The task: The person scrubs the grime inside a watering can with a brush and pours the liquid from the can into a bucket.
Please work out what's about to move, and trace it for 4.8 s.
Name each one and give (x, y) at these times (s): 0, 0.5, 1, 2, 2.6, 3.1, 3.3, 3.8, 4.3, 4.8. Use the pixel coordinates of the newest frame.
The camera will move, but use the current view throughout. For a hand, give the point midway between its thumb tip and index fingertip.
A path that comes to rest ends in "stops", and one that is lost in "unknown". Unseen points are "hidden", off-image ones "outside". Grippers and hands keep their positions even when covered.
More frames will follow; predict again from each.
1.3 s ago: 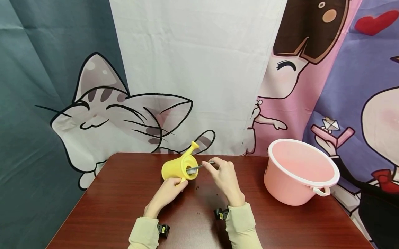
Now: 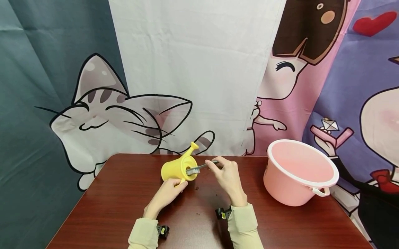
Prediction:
gray-green cleaning brush: (202, 167) (203, 166) (204, 166) (205, 165) (206, 164) (206, 163) (207, 162) (213, 160) (219, 159) (223, 164)
right hand: (206, 164) (208, 164) (209, 164) (211, 163) (213, 162) (214, 163) (216, 163) (225, 164) (230, 161) (232, 167)

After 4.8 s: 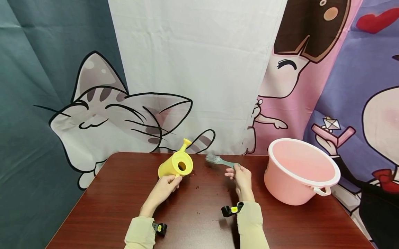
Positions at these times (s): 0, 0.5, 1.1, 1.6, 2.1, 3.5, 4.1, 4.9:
yellow watering can: (176, 165) (174, 165) (172, 165) (170, 165) (170, 166) (168, 167) (169, 165) (189, 154)
gray-green cleaning brush: (223, 163) (222, 166) (221, 167) (220, 170) stops
left hand: (178, 184) (176, 182) (172, 181) (170, 180) (167, 178) (164, 177) (162, 174) (182, 163)
right hand: (233, 166) (230, 170) (233, 172) (235, 165) (279, 153) (334, 171) stops

